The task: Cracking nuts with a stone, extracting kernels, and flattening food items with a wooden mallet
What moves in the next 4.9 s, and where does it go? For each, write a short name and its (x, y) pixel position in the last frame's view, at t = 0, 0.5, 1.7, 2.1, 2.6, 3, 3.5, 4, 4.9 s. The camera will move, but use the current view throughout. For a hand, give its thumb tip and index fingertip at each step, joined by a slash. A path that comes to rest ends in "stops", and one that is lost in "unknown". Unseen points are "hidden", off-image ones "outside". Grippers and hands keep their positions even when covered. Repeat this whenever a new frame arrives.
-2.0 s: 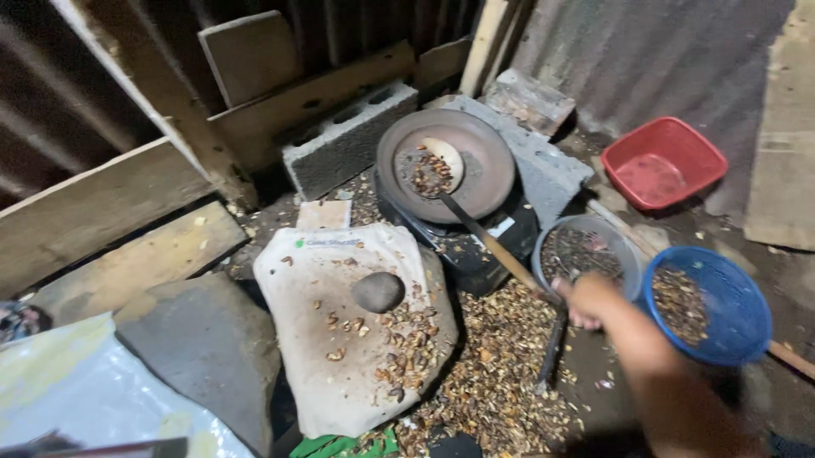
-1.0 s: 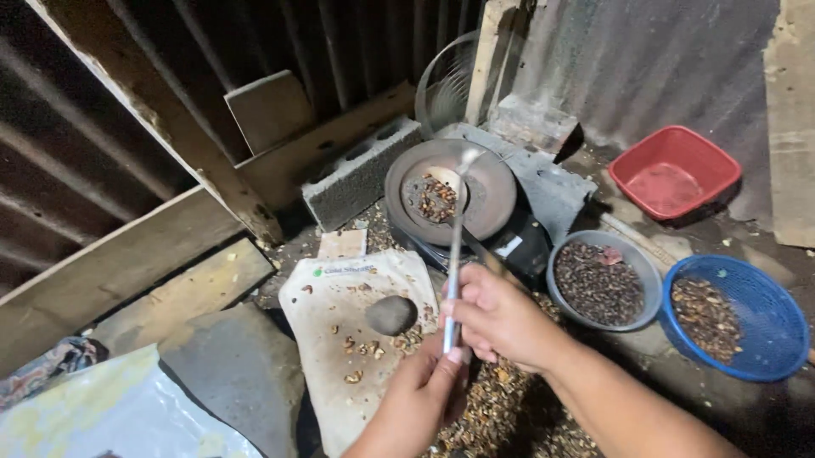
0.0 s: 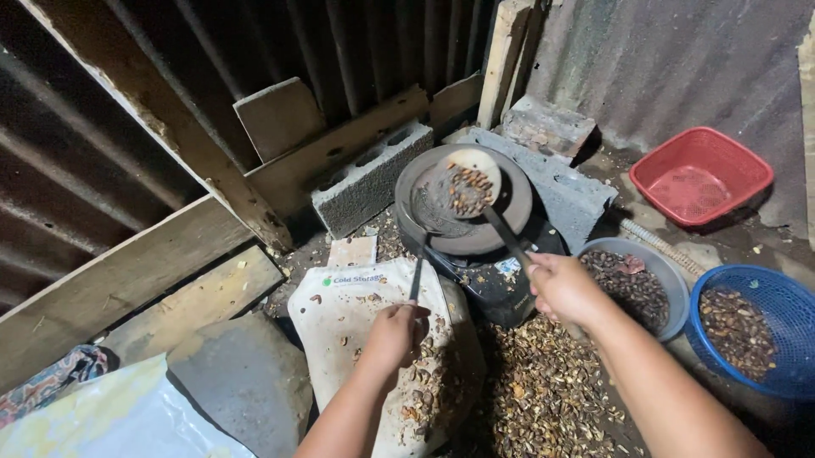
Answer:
wire spider strainer with metal handle: (428, 234) (444, 247) (449, 250) (449, 250) (449, 250) (449, 250) (433, 240) (433, 199) (406, 183)
perforated metal skimmer with wooden handle: (492, 214) (521, 197) (753, 379) (760, 382) (761, 377) (728, 323) (568, 226) (513, 181) (487, 195)
left hand: (408, 303)/(428, 316) (400, 311)/(429, 335) outside outside outside (369, 323)/(389, 330) (407, 288)/(421, 297) (378, 272)/(401, 282) (344, 264)/(373, 270)
right hand: (529, 272)/(522, 258) (554, 293)/(557, 257) (769, 429)/(761, 441) (790, 435)/(781, 451) (807, 446)/outside (807, 414)/(794, 400) (634, 280)/(631, 264) (542, 250)/(543, 238) (537, 279)/(531, 252)

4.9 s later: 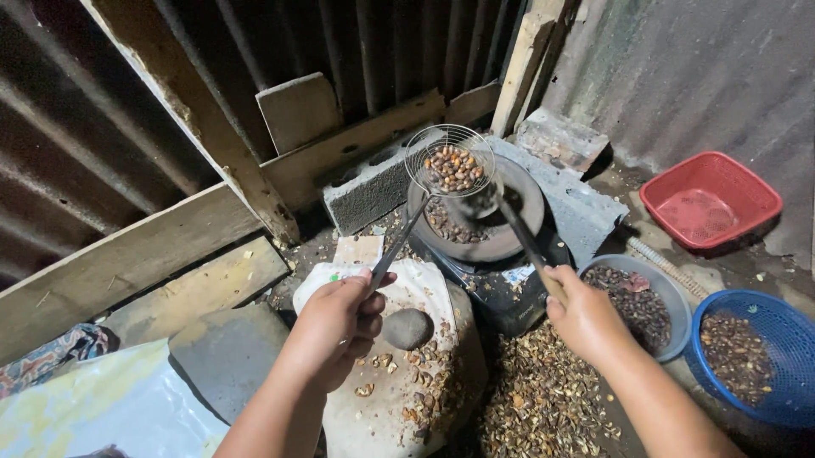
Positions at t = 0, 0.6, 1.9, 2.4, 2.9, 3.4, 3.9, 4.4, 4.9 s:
wire spider strainer with metal handle: (430, 193) (428, 218) (483, 221) (490, 227) (492, 217) stops
perforated metal skimmer with wooden handle: (506, 209) (603, 207) (643, 303) stops
rounded grey stone: (407, 328) (407, 328) (407, 328) (407, 328) (413, 333) (366, 369) (346, 371) (425, 398) (428, 394)
left hand: (360, 272)/(389, 279) (394, 294)/(414, 302) (373, 375)/(367, 353) (417, 377)/(405, 363) (418, 354)/(409, 308) (381, 394)/(361, 343) (364, 392)/(335, 345) (421, 413)/(424, 371) (425, 389)/(429, 374)
right hand: (554, 299)/(549, 270) (588, 316)/(605, 293) (551, 287)/(545, 276) (542, 282)/(546, 273) (425, 421)/(428, 419) (455, 354)/(457, 357) (417, 347)/(412, 362) (487, 212)/(488, 214) (466, 195)/(479, 184)

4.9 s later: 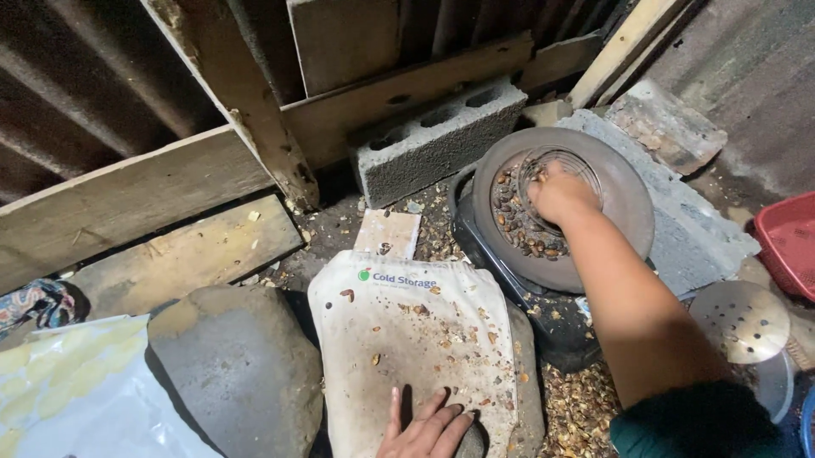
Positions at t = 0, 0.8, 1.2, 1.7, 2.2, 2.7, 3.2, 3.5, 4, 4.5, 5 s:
rounded grey stone: (466, 441) (453, 451) (498, 397) (435, 380) (449, 385) (439, 358) (431, 358) (420, 383) (427, 355) (443, 366) (419, 357)
handful of nuts / pale kernels: (541, 188) (400, 378) (400, 381) (401, 385) (401, 389) (378, 390) (377, 389) (377, 388) (376, 388) (406, 421) (406, 421)
left hand: (463, 436)/(468, 414) (396, 330)/(411, 327) (425, 388)/(422, 370) (417, 383)/(413, 371) (419, 376)/(411, 369) (399, 382)/(395, 364) (403, 368)/(396, 362) (403, 368)/(398, 362) (393, 377)/(388, 363) (417, 369)/(412, 362) (390, 387)/(382, 363)
right hand: (537, 186)/(553, 173) (462, 450)/(430, 402) (491, 404)/(485, 369) (443, 397)/(437, 358) (442, 395)/(451, 360) (430, 374)/(439, 335) (431, 369)/(438, 332) (428, 398)/(420, 360) (425, 374)/(427, 336) (441, 383)/(443, 347) (422, 378)/(426, 338)

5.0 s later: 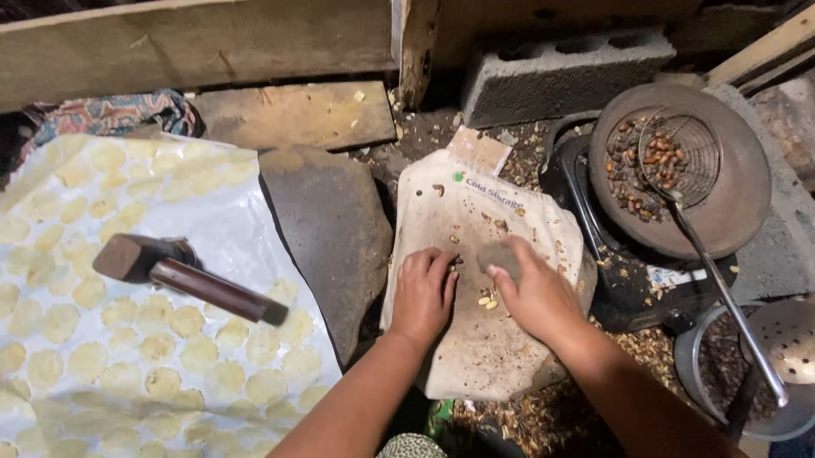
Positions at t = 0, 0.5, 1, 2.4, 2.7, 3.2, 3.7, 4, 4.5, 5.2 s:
rounded grey stone: (498, 260) (493, 263) (476, 252) (464, 265) (481, 261) (456, 266) (455, 270) (454, 251) (450, 259) (541, 283)
left hand: (456, 281)/(455, 258) (464, 280)/(453, 265) (440, 277)/(443, 260) (446, 283)/(443, 261) (437, 285)/(446, 267) (439, 288)/(428, 251) (424, 286)/(434, 266) (430, 273)/(426, 239) (436, 291)/(429, 253) (466, 273)/(477, 252)
right hand: (494, 278)/(504, 249) (490, 283)/(494, 250) (473, 270)/(470, 239) (469, 283)/(465, 250) (481, 273)/(483, 246) (459, 282)/(458, 250) (457, 283)/(459, 255) (459, 273)/(458, 239) (450, 277)/(453, 249) (535, 295)/(548, 265)

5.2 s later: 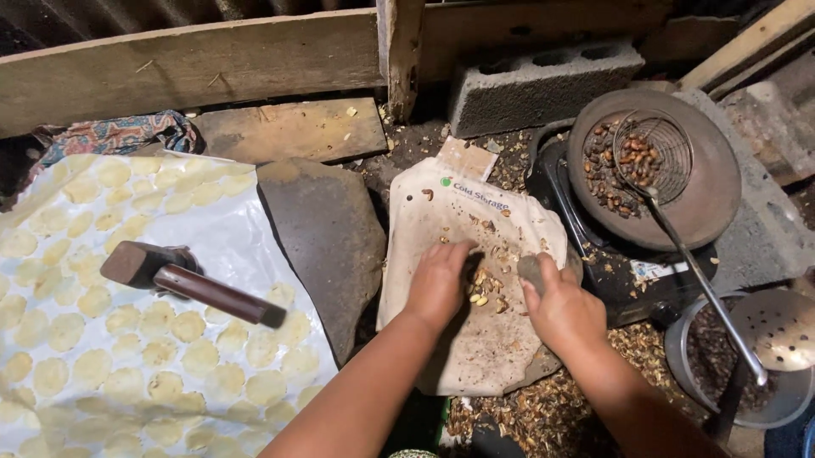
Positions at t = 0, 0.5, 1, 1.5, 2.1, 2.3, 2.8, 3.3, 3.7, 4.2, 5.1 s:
rounded grey stone: (532, 272) (481, 253) (488, 260) (533, 261) stops
handful of nuts / pale kernels: (480, 291) (480, 291) (480, 291) (480, 291) (480, 291) (480, 291) (480, 291) (426, 281) (427, 286) (419, 287) (354, 316)
left hand: (461, 268)/(471, 246) (469, 293)/(447, 251) (448, 285)/(447, 251) (451, 327)/(451, 313) (395, 273)/(412, 282) (411, 266)/(412, 270) (431, 273)/(428, 264) (401, 268)/(413, 277) (403, 274)/(417, 277) (398, 269)/(409, 272) (387, 268)/(399, 271)
right hand: (528, 284)/(540, 255) (480, 267)/(484, 238) (489, 278)/(488, 249) (480, 302)/(477, 295) (495, 285)/(490, 282) (486, 289)/(483, 287) (468, 273)/(463, 265) (442, 275)/(438, 266) (472, 280)/(467, 279) (455, 294)/(452, 287) (440, 280)/(435, 258)

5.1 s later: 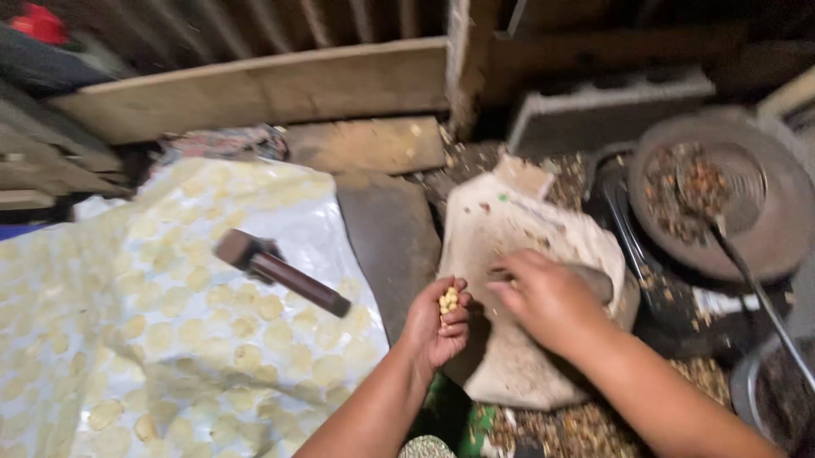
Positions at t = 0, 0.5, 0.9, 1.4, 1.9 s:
mallet with dark wooden handle: (279, 271) (320, 272) (329, 245) (292, 202) (296, 192)
left hand: (448, 279)/(459, 283) (264, 180)/(279, 182) (298, 228)/(302, 217) (304, 216)/(301, 215) (307, 220)/(298, 218)
right hand: (501, 294)/(498, 274) (331, 286)/(353, 263) (341, 255)/(367, 247) (316, 209)/(346, 193) (310, 203)/(347, 195)

